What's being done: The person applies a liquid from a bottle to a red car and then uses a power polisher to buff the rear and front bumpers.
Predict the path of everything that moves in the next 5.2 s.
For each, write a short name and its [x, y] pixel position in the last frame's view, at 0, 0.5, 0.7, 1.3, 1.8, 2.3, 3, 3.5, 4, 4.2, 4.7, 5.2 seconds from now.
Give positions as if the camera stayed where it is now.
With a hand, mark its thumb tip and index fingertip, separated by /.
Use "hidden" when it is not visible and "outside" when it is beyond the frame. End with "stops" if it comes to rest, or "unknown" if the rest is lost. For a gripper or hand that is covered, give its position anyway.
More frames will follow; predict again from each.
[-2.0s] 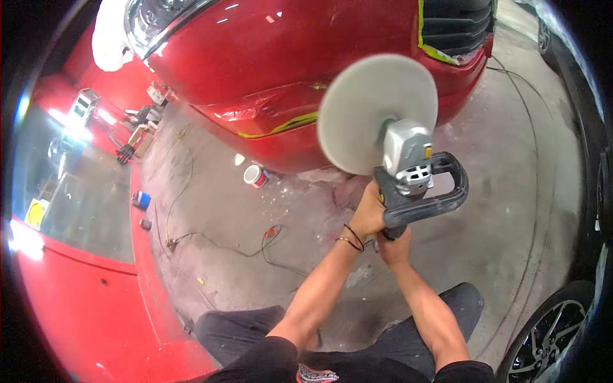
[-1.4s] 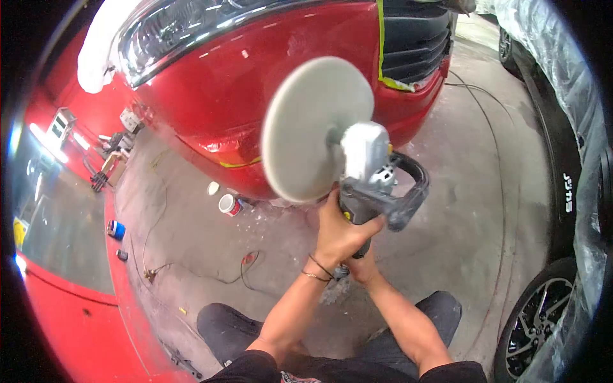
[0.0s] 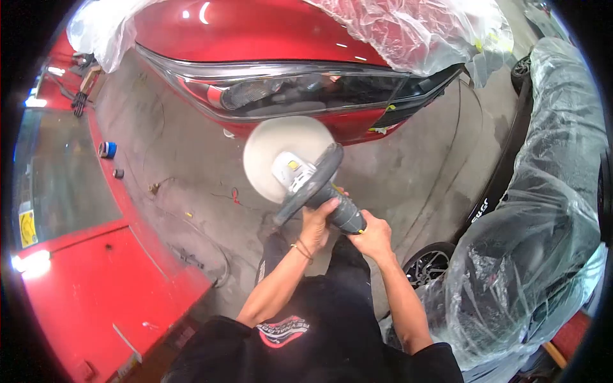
power polisher with round white pad: [305, 182] [405, 163] [363, 169] [266, 183] [370, 156] [250, 171] [318, 171] [198, 168] [230, 171] [257, 166] [203, 169] [215, 168]
left hand: [337, 201]/[334, 188] [432, 187]/[421, 177] [394, 191]/[388, 182] [298, 199]/[301, 184] [369, 188]/[362, 163] [270, 192]/[274, 172] [314, 198]/[312, 169] [201, 179]/[213, 166] [230, 189]/[246, 177] [258, 200]/[267, 182] [206, 186]/[219, 174] [218, 185]/[230, 172]
right hand: [351, 232]/[356, 217] [425, 223]/[428, 212] [400, 224]/[403, 210] [319, 221]/[326, 208] [339, 193]/[343, 188] [281, 188]/[287, 178] [291, 189]/[295, 183] [227, 190]/[236, 181] [262, 194]/[271, 190] [275, 194]/[282, 191] [230, 192]/[239, 184] [244, 198]/[253, 189]

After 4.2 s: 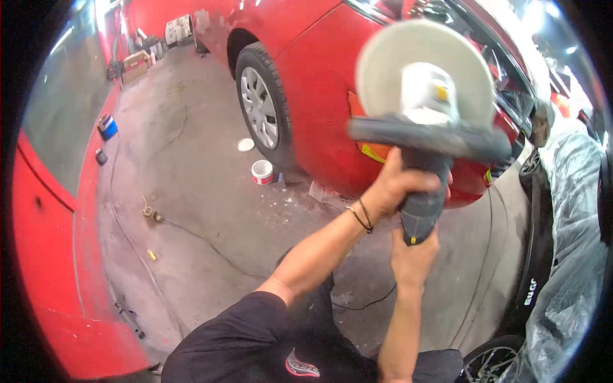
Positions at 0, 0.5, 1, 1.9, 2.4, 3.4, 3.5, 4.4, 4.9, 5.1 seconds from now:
power polisher with round white pad: [427, 124] [330, 66] [307, 121] [493, 167] [392, 116] [494, 188] [487, 178] [483, 179] [425, 175] [412, 166]
left hand: [434, 180]/[444, 156] [329, 85]/[359, 94] [302, 148]/[332, 144] [482, 211]/[484, 175] [405, 156]/[404, 133] [488, 225]/[478, 193] [480, 224]/[472, 184] [484, 227]/[477, 199] [443, 231]/[439, 205] [440, 221]/[432, 197]
right hand: [399, 223]/[414, 217] [321, 178]/[345, 171] [317, 225]/[343, 212] [441, 211]/[453, 207] [393, 192]/[409, 177] [428, 234]/[432, 227] [413, 232]/[419, 225] [423, 236]/[426, 230] [383, 243]/[390, 233] [388, 248]/[398, 228]

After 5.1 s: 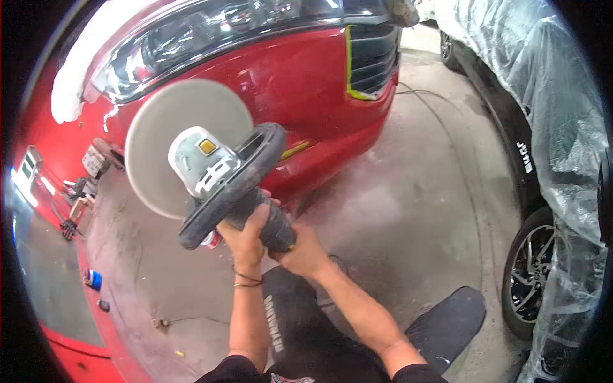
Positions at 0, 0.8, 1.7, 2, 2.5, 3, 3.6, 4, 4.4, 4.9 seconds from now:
power polisher with round white pad: [218, 177] [336, 145] [423, 138] [397, 135] [375, 93] [289, 200] [400, 148] [351, 193] [350, 189] [376, 177]
left hand: [268, 205]/[255, 186] [383, 175]/[356, 158] [445, 155]/[419, 153] [435, 154]/[404, 152] [413, 133]/[370, 114] [341, 213]/[330, 199] [420, 177]/[396, 161] [391, 199]/[379, 195] [390, 195]/[380, 191] [409, 197]/[383, 186]
right hand: [273, 251]/[273, 227] [349, 227]/[349, 216] [436, 200]/[436, 202] [422, 212]/[418, 207] [384, 189]/[377, 173] [335, 241]/[333, 227] [395, 211]/[396, 204] [398, 233]/[396, 225] [407, 226]/[406, 217] [406, 236]/[408, 235]

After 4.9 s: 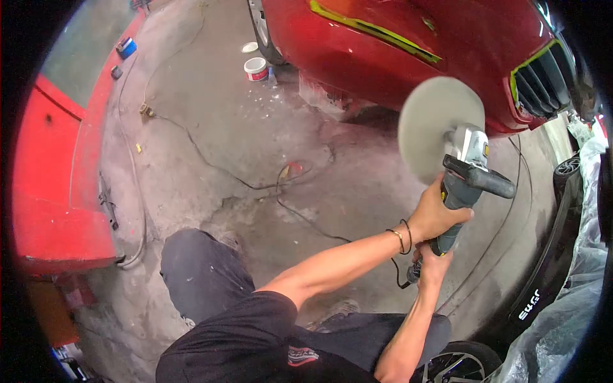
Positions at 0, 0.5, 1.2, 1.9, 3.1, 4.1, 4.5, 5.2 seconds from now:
power polisher with round white pad: [460, 163] [312, 84] [422, 141] [336, 121] [451, 172] [330, 131] [424, 163] [335, 137]
left hand: [468, 213]/[456, 177] [316, 131]/[321, 117] [422, 193]/[418, 165] [316, 169]/[318, 142] [429, 190]/[432, 162] [306, 149]/[310, 124] [401, 197]/[403, 163] [341, 150]/[364, 148]
right hand: [421, 240]/[423, 240] [306, 186]/[320, 183] [373, 219]/[379, 218] [294, 175]/[304, 167] [386, 170]/[378, 158] [269, 145]/[261, 135] [360, 195]/[366, 189] [389, 199]/[397, 183]

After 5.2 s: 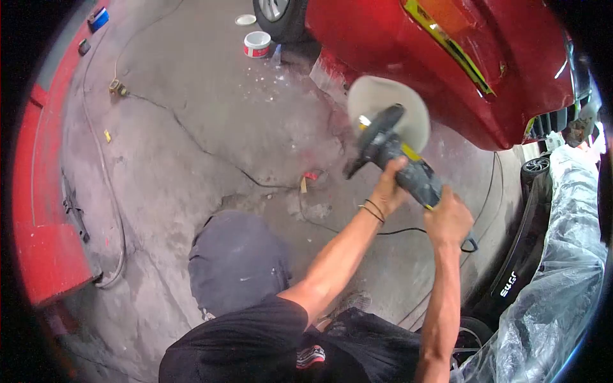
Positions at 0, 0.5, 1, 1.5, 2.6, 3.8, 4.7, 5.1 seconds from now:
power polisher with round white pad: [388, 142] [401, 106] [401, 142] outside [449, 141] [462, 148] [492, 182] [467, 151]
left hand: [404, 159]/[416, 157] [427, 140]/[435, 131] [424, 170]/[422, 160] [367, 5]/[367, 4] [445, 187]/[432, 150] [472, 196]/[470, 176] [489, 215]/[485, 188] [480, 190]/[471, 180]
right hand: [436, 206]/[444, 193] [443, 191]/[454, 178] [432, 214]/[444, 205] [362, 89]/[381, 85] [381, 198]/[385, 197] [417, 204]/[419, 202] [444, 212]/[444, 212] [444, 227]/[446, 214]

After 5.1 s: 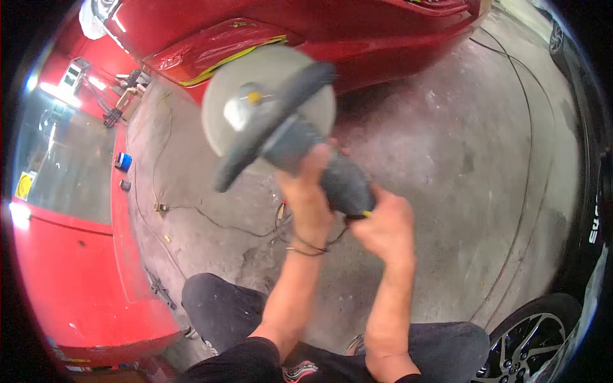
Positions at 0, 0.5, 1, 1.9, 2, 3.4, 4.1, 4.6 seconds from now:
power polisher with round white pad: [278, 129] [402, 112] [410, 122] [413, 129] [384, 138] [378, 125] [180, 151] [369, 111]
left hand: [328, 152]/[326, 144] [439, 152]/[423, 134] [413, 175]/[390, 136] [406, 174]/[388, 144] [376, 179]/[359, 151] [341, 181]/[344, 139] [191, 151]/[201, 145] [426, 116]/[412, 118]
right hand: [357, 217]/[366, 196] [416, 211]/[423, 201] [360, 196]/[357, 185] [367, 183]/[353, 174] [343, 190]/[330, 184] [315, 187]/[317, 179] [246, 190]/[255, 172] [458, 188]/[462, 164]

